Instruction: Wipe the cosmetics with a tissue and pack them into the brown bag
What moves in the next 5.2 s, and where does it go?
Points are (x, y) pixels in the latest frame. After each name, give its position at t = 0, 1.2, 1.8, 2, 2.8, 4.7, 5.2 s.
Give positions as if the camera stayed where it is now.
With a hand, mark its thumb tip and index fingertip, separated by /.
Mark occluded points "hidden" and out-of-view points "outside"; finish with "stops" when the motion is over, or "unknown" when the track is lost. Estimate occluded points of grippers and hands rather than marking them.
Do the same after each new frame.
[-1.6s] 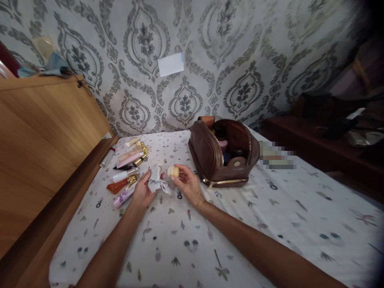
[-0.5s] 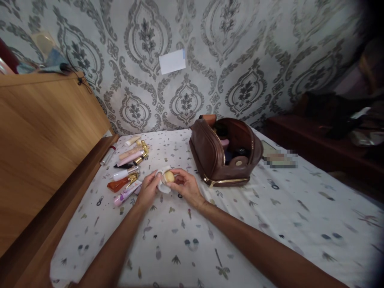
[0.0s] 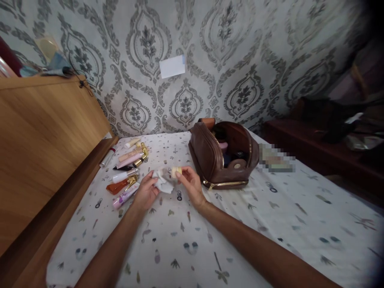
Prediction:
white tissue: (163, 183) (154, 180) (154, 183) (157, 189) (161, 185) hidden hidden
small jar with cream lid: (175, 172) (173, 175) (166, 183) (164, 185) (173, 173) (222, 133) (213, 134)
left hand: (160, 177)/(159, 173) (150, 180)/(146, 182) (155, 177)/(154, 178) (155, 179)/(155, 179) (160, 177)/(158, 175) unknown
right hand: (175, 173)/(178, 173) (171, 180)/(176, 175) (165, 187)/(168, 185) (165, 188)/(168, 183) (174, 172)/(175, 173) (224, 133)/(222, 131) (214, 135)/(211, 132)

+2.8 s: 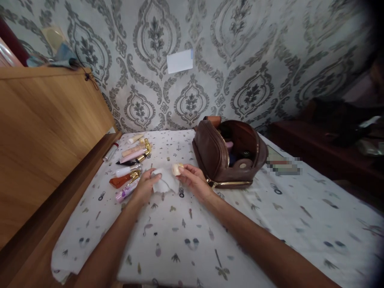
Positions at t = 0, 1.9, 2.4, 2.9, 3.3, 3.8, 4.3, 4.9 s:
white tissue: (164, 181) hidden hidden (172, 185) (167, 179) (161, 179) (160, 179) (162, 183)
small jar with cream lid: (177, 170) (229, 131) (219, 132) stops
small jar with cream lid: (142, 140) (142, 140) (142, 140) (142, 140) (142, 140) (140, 137) (138, 135) (163, 161)
right hand: (179, 168)/(179, 169) (231, 132)/(229, 130) (220, 134)/(217, 130) (223, 115)/(223, 118) (177, 143)/(177, 148) (140, 136)/(140, 134) (132, 136)/(134, 134) (162, 169)/(162, 156)

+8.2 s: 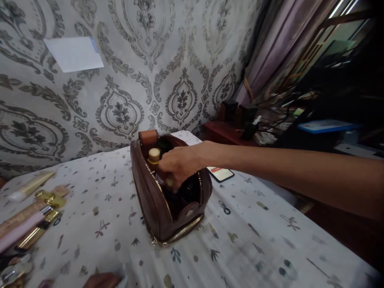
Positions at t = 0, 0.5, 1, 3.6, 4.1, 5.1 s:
small shiny gold bottle: (50, 198) (50, 198) (50, 198) (74, 251) outside outside
right hand: (174, 191)/(168, 180) (161, 169)/(171, 173) (149, 162)/(171, 167) outside/(70, 273) outside outside

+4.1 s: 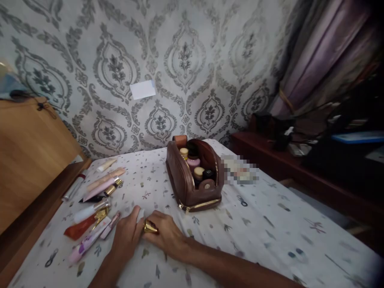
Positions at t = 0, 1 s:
left hand: (141, 217)/(144, 215) (137, 211)/(136, 216)
right hand: (144, 235)/(150, 233) (151, 211)/(148, 226)

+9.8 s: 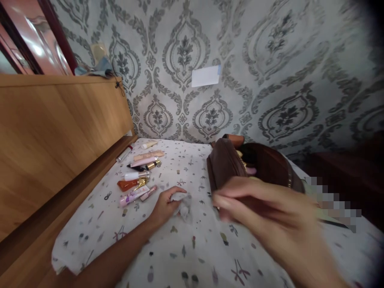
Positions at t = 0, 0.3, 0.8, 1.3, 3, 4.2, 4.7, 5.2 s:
white tissue: (182, 204) (178, 200) (176, 200) (176, 199) (171, 197) hidden hidden hidden
black and gold cosmetic tube: (152, 165) (152, 165) (150, 165) (162, 164) (185, 190) (273, 166) (264, 174) (264, 174)
left hand: (182, 201)/(186, 194) (177, 200)/(185, 191) (177, 201)/(186, 189) (174, 194)/(177, 188) (175, 187)/(176, 184) unknown

